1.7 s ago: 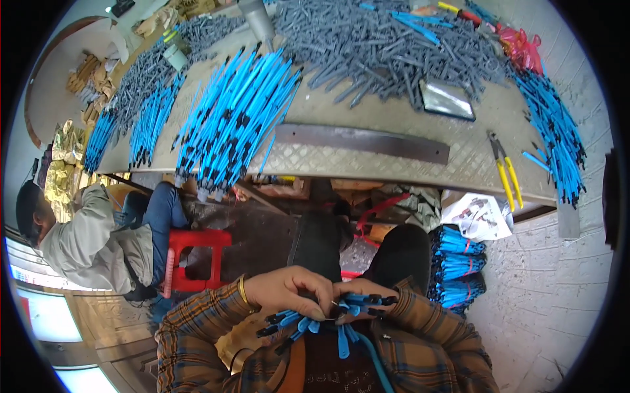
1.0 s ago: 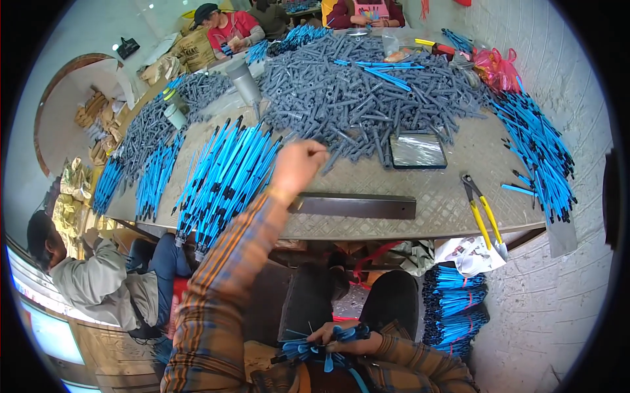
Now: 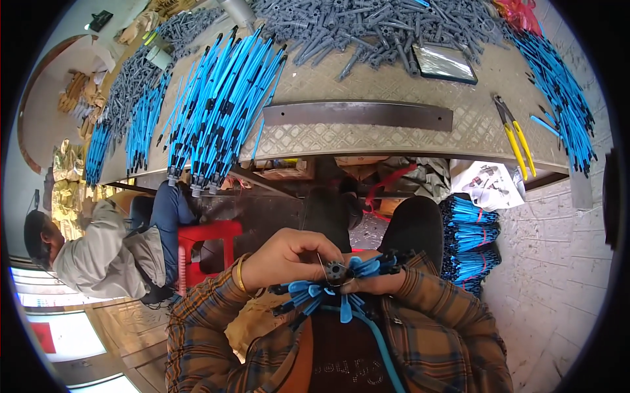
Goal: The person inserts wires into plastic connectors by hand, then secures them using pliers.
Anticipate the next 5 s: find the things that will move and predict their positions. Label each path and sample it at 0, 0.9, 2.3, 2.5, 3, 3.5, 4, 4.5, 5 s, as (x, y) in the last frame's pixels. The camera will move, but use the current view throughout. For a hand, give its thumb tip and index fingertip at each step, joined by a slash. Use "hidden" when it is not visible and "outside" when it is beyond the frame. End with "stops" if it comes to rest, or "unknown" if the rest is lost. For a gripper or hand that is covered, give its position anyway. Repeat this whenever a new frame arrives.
bundle of blue ribs with black tips: (333, 290) (328, 305) (328, 317) (333, 315) (353, 229) (322, 228) (320, 244) (324, 235) (319, 238)
gray plastic connector: (335, 272) (328, 294) (331, 314) (337, 311) (357, 232) (321, 228) (313, 244) (320, 236) (313, 238)
left hand: (329, 275)/(339, 263) (315, 307)/(332, 283) (313, 326)/(326, 299) (324, 322)/(343, 281) (291, 242)/(261, 189) (325, 241)/(310, 216) (312, 253)/(312, 228) (322, 253)/(324, 227) (335, 244)/(329, 233)
right hand: (341, 293)/(335, 282) (335, 304)/(339, 289) (340, 318)/(333, 294) (344, 315)/(329, 294) (344, 253)/(344, 237) (320, 244)/(323, 221) (336, 256)/(326, 222) (333, 244)/(337, 227) (341, 241)/(344, 221)

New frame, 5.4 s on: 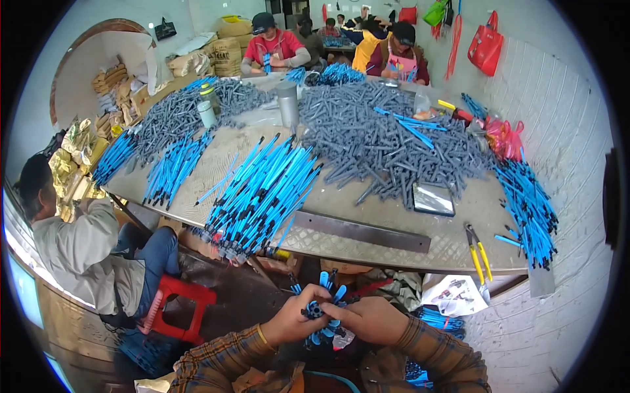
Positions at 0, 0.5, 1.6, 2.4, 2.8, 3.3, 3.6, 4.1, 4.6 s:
yellow-handled pliers: (476, 249) (476, 249) (477, 245) (359, 307) (362, 304) (363, 306) (364, 308) (365, 308) (369, 310)
left hand: (328, 316)/(326, 297) (337, 319)/(332, 298) (329, 315)/(322, 308) (331, 330)/(338, 308) (331, 329)/(340, 308) (337, 328)/(343, 311) (340, 329)/(343, 316) stops
right hand: (347, 323)/(326, 307) (348, 319)/(338, 307) (478, 259)/(485, 260) (393, 307)/(383, 294) (395, 299)/(384, 289) (392, 301)/(383, 292) (392, 303)/(385, 295) (390, 303)/(384, 296) (398, 311)/(389, 303)

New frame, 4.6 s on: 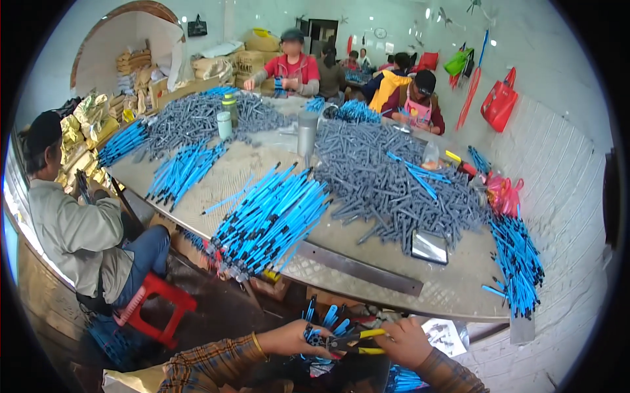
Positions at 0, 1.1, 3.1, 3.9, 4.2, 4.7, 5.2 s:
bundle of blue ribs with black tips: (321, 334) (335, 335) (327, 357) (326, 356) (329, 337) (317, 333) (339, 360)
gray plastic connector: (316, 340) (326, 337) (324, 355) (322, 355) (321, 339) hidden hidden
yellow-handled pliers: (358, 342) (358, 369) (355, 377) (363, 372) (357, 361) (459, 286) (463, 289)
left hand: (329, 358)/(337, 345) (332, 358)/(342, 344) (331, 377)/(345, 359) (328, 377)/(341, 361) (333, 360)/(343, 344) (322, 355)/(334, 335) (309, 358)/(326, 335)
right hand: (386, 346)/(379, 337) (366, 384)/(361, 359) (369, 383)/(360, 390) (368, 384)/(362, 386) (362, 379)/(368, 369) (444, 316)/(450, 299) (355, 336)/(354, 317)

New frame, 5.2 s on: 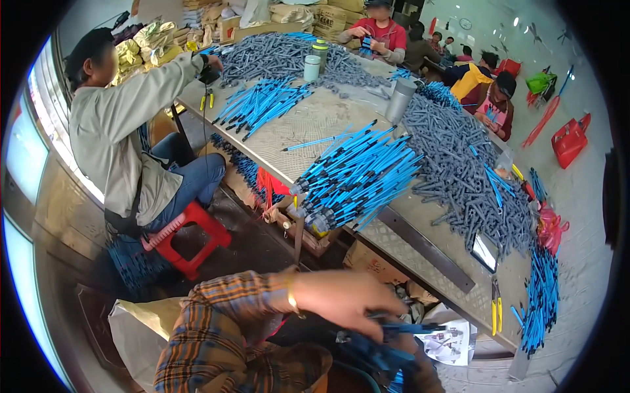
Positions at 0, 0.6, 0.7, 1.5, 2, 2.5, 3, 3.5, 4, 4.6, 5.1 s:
bundle of blue ribs with black tips: (384, 339) (356, 174) (363, 175) hidden hidden hidden hidden hidden hidden hidden hidden
bunch of loose blue ribs: hidden hidden hidden hidden hidden hidden (529, 325) (501, 286) (493, 306) (495, 306) (484, 290)
left hand: (379, 334)/(400, 313) (233, 190)/(267, 182) (224, 190)/(261, 176) (293, 234)/(354, 213) (436, 267)/(455, 272) (452, 260)/(458, 267) (426, 246)/(429, 241) (493, 271)/(494, 270) (501, 270)/(499, 273) (498, 275)/(496, 282) (476, 266)/(481, 269)
right hand: (397, 318)/(400, 299) (387, 153)/(389, 164) (383, 156)/(387, 170) (314, 306)/(324, 277) (424, 325)/(457, 300) (449, 323)/(458, 303) (522, 340)/(522, 344) (500, 328)/(494, 332) (483, 355)/(481, 341) (474, 363)/(475, 348) (497, 328)/(511, 307)

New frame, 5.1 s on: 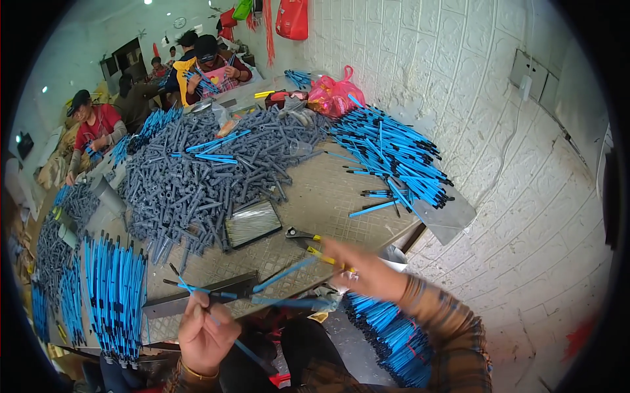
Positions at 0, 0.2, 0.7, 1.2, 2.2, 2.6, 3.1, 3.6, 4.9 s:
bunch of loose blue ribs: (241, 298) (226, 322) (223, 298) (234, 318) (198, 353) (185, 352) (167, 351) (171, 351) (205, 352)
blue hinged rib: hidden hidden (290, 228) (267, 297) hidden hidden hidden hidden hidden
blue hinged rib: hidden hidden hidden hidden (333, 145) (306, 177) (241, 259) (204, 348) hidden
left hand: (189, 306)/(202, 297) (196, 343)/(211, 334) (207, 276)/(210, 260) (209, 303)/(213, 291) (196, 349)/(212, 337) (185, 346)/(205, 340) (160, 336)/(162, 321) (157, 337)/(158, 339) (188, 344)/(194, 322)
right hand: (342, 272)/(329, 240) (384, 175)/(387, 164) (352, 280)/(358, 281) (351, 268)/(345, 258) (337, 169)/(344, 166) (333, 162)/(332, 161) (300, 302)/(295, 300) (280, 375)/(275, 360) (407, 234)/(414, 232)

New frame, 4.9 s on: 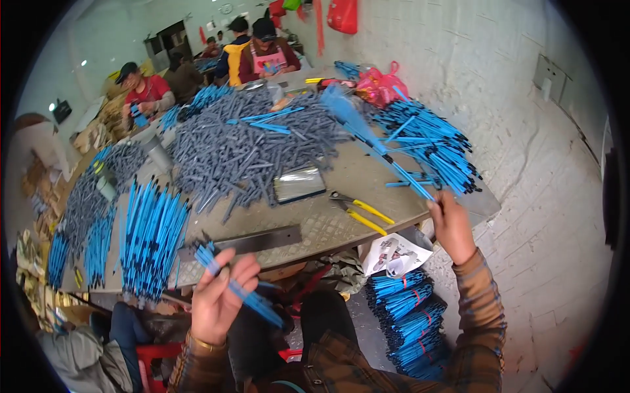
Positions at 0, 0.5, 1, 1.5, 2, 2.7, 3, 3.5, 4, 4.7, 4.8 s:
bunch of loose blue ribs: (236, 285) (254, 252) (254, 255) (241, 311) (246, 290) (235, 266) (232, 253) (220, 271) (226, 295) (226, 279) (234, 273)
blue hinged rib: (382, 155) (295, 262) hidden hidden hidden hidden hidden hidden hidden hidden hidden
blue hinged rib: hidden hidden hidden hidden hidden (299, 174) (264, 235) hidden hidden hidden hidden
blue hinged rib: hidden hidden hidden hidden hidden hidden hidden hidden (371, 114) (261, 272) (264, 267)
left hand: (223, 274)/(233, 255) (247, 245)/(242, 233) (230, 251)/(230, 244) (225, 329)/(237, 328) (233, 312)/(243, 315) (232, 258)/(235, 245) (230, 234)/(225, 231) (207, 278)/(205, 270) (213, 309)/(225, 298) (214, 273)/(210, 260) (216, 271)/(211, 259)
right hand: (434, 203)/(441, 202) (348, 291)/(346, 294) (364, 222)/(363, 209) (349, 151)/(361, 135) (425, 138)/(431, 133) (355, 194)/(357, 193) (333, 251)/(327, 240) (407, 136)/(407, 126) (403, 128)/(404, 124) (324, 287)/(317, 287) (324, 288)/(318, 289)

